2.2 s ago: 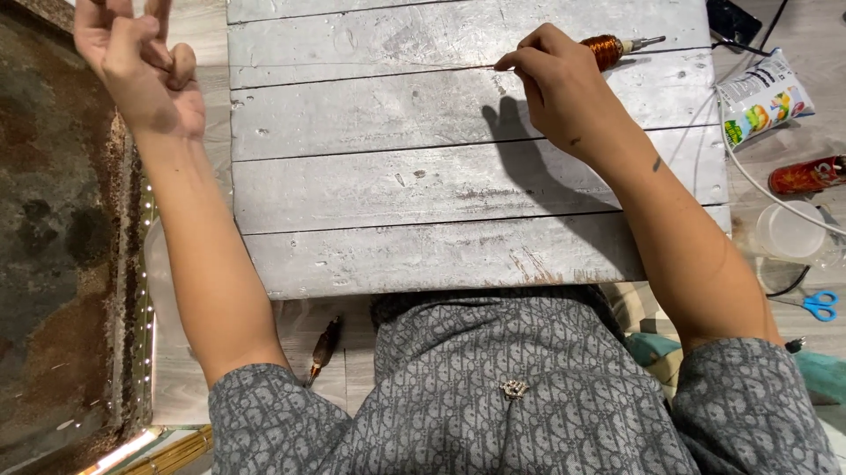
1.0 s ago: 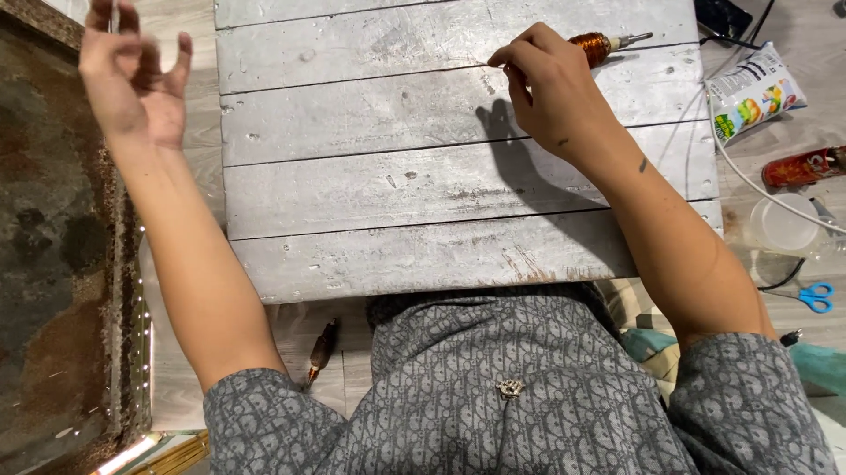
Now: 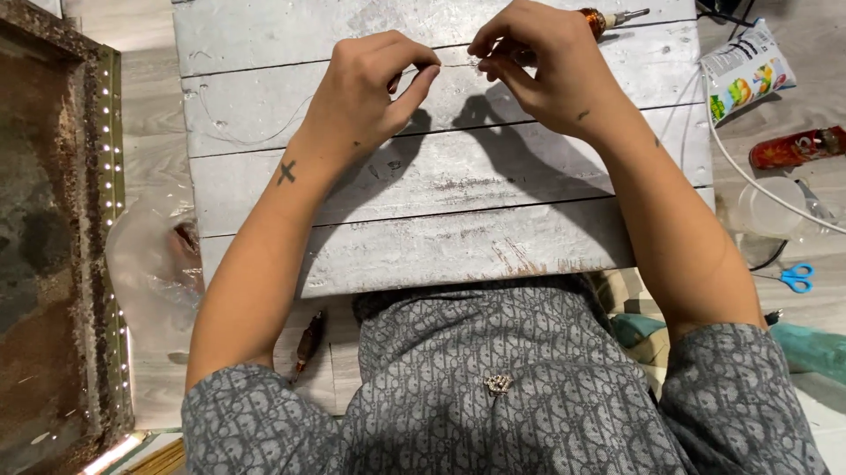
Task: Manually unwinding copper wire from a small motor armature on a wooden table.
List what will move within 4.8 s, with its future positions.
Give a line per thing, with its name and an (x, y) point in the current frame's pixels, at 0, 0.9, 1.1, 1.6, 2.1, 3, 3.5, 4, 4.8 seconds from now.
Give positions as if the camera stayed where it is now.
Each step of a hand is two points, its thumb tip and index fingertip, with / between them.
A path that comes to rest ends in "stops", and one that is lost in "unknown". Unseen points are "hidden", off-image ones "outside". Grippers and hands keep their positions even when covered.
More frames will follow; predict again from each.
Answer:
thin copper wire strand: (442, 66) (449, 71) (453, 70) (454, 62) (451, 64) (461, 68) (458, 68) (454, 60) (459, 56)
left hand: (433, 70)/(434, 73) (448, 77)/(437, 72) (449, 69)/(446, 76) (444, 63)/(441, 67) (443, 66)/(443, 66) (448, 70)/(451, 67) (449, 77)/(443, 77) (447, 70)/(445, 61) (452, 59)/(448, 54)
right hand: (484, 63)/(477, 51) (493, 38)/(487, 27) (488, 45)/(483, 36) (493, 82)/(484, 75) (474, 85)/(464, 56) (478, 85)/(492, 78) (479, 67)/(464, 48) (474, 65)/(467, 49) (479, 61)/(472, 55)

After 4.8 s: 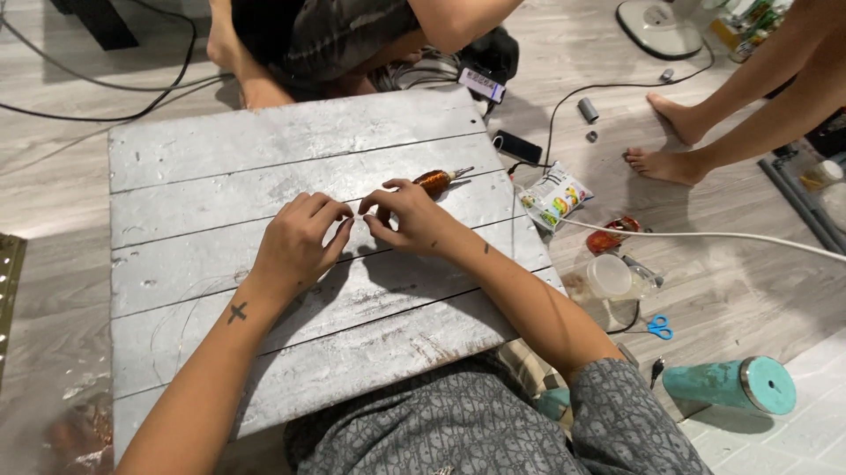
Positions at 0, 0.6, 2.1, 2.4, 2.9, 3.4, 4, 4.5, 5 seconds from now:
left hand: (351, 218)/(347, 215) (343, 216)/(347, 210) (341, 217)/(339, 216) (344, 220)/(344, 219) (332, 230)/(334, 228) (321, 241)/(323, 224) (321, 239)/(310, 235) (330, 219)/(321, 227) (337, 213)/(319, 243)
right hand: (369, 217)/(364, 214) (370, 221)/(350, 207) (369, 217)/(361, 196) (366, 221)/(360, 211) (370, 212)/(371, 211) (374, 207)/(376, 206) (371, 214)/(373, 207) (373, 212)/(366, 202) (372, 218)/(363, 211)

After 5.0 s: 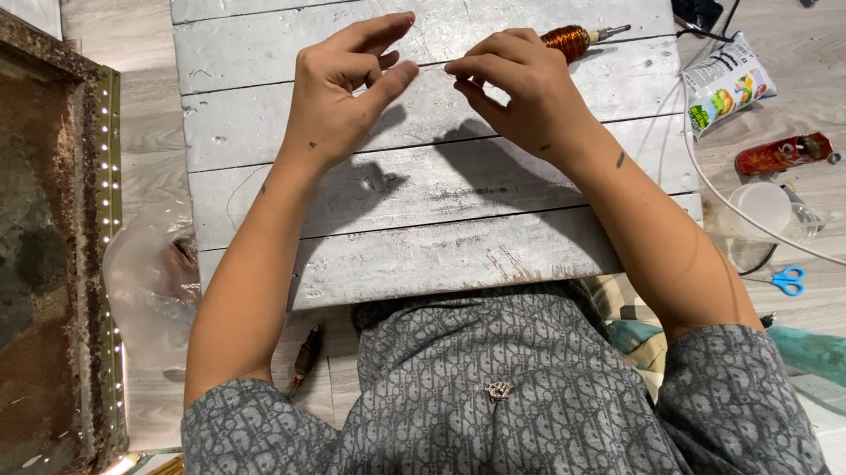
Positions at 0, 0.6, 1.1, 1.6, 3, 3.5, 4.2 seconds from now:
thin copper wire strand: (428, 67) (430, 78) (432, 96) (432, 108) (422, 86) (427, 84) (415, 76)
left hand: (417, 71)/(389, 114) (413, 92)/(384, 135) (410, 107)/(378, 141) (402, 118)/(396, 145) (400, 81)/(396, 102) (385, 73)/(394, 94) (395, 60)/(396, 85)
right hand: (461, 85)/(451, 73) (453, 86)/(451, 82) (450, 102)/(442, 95) (452, 95)/(448, 93) (462, 98)/(439, 78) (466, 98)/(451, 88) (470, 96)/(442, 103)

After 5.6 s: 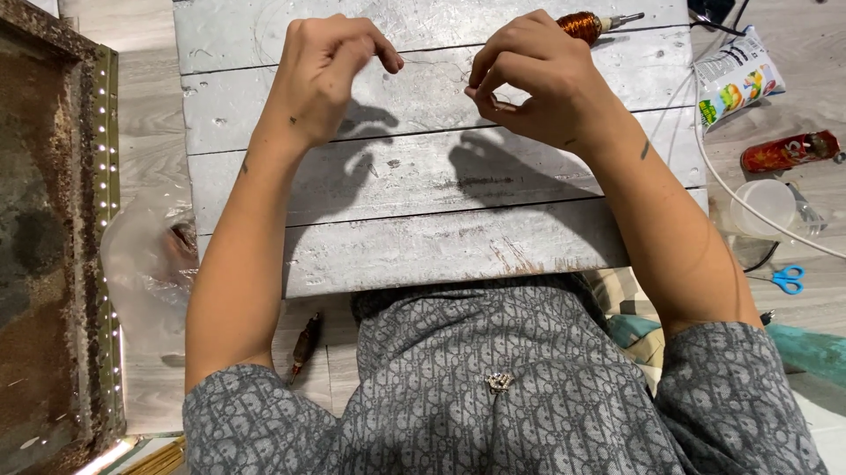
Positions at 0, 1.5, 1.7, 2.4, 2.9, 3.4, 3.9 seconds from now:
thin copper wire strand: (434, 79) (448, 78) (446, 77) (442, 87) (439, 85) (426, 78) (416, 69)
left hand: (365, 50)/(399, 67) (450, 68)/(446, 68) (440, 63)/(444, 51) (440, 83)/(421, 92) (425, 93)/(427, 84) (406, 70)/(408, 79) (402, 58)/(397, 66)
right hand: (474, 94)/(491, 99) (458, 89)/(458, 73) (460, 90)/(450, 83) (455, 94)/(454, 87) (465, 93)/(465, 89) (473, 99)/(481, 100) (495, 100)/(453, 75)

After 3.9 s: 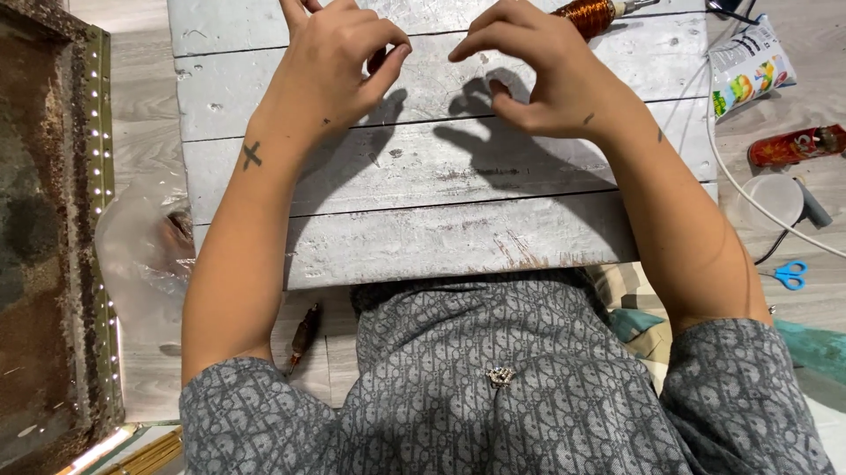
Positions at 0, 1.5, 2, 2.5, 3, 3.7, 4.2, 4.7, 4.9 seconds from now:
thin copper wire strand: (420, 55) (446, 112) (447, 105) (440, 88) (413, 84) (420, 99) (407, 102) stops
gray wooden plank table: (444, 78) (444, 78) (444, 78) (444, 78) (444, 78) (444, 78) (444, 78) (444, 78) (435, 35)
left hand: (406, 43)/(401, 52) (430, 109)/(426, 99) (438, 110)/(423, 92) (402, 98)/(410, 59) (298, 61)/(315, 52) (247, 52)/(218, 1) (285, 66)/(293, 22) (150, 7)/(190, 43) outside/(195, 15)
right hand: (503, 90)/(459, 63) (470, 109)/(465, 102) (465, 91)/(464, 88) (478, 85)/(476, 79) (500, 72)/(501, 65) (499, 92)/(498, 80) (542, 74)/(529, 47) unknown

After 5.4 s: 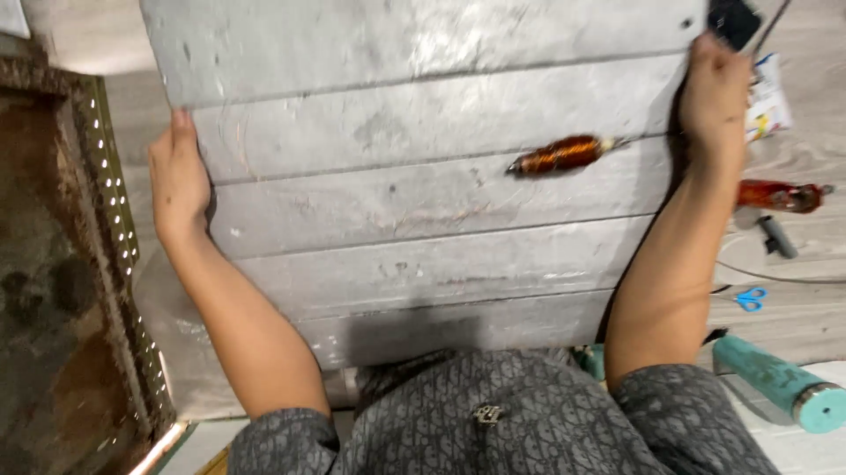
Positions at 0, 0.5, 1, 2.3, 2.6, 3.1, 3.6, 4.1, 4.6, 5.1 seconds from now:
copper-wound motor armature: (563, 154) (563, 154) (563, 154) (587, 214) (582, 222) (569, 214) (557, 214) (546, 220) (541, 227) (538, 237)
thin copper wire strand: (403, 219) (403, 219) (403, 219) (510, 233) (503, 237) (504, 219) (499, 224) (369, 293) (479, 233) (474, 220)
gray wooden plank table: (443, 198) (456, 192) (487, 204) stops
left hand: (179, 109)/(205, 147) (202, 104)/(229, 135) (439, 156)/(458, 116) (518, 238)/(523, 234) (513, 247)/(523, 242) (512, 237)/(518, 230) (501, 231)/(504, 213) (506, 235)/(496, 197) (485, 227)/(506, 206) (480, 219)/(493, 217)
right hand: (708, 41)/(694, 67) (713, 41)/(709, 50) (613, 182)/(604, 101) (564, 198)/(579, 209) (561, 207)/(572, 219) (552, 199)/(565, 209) (547, 217)/(552, 202) (534, 232)/(548, 206) (535, 238)/(543, 214) (532, 246)/(538, 225)

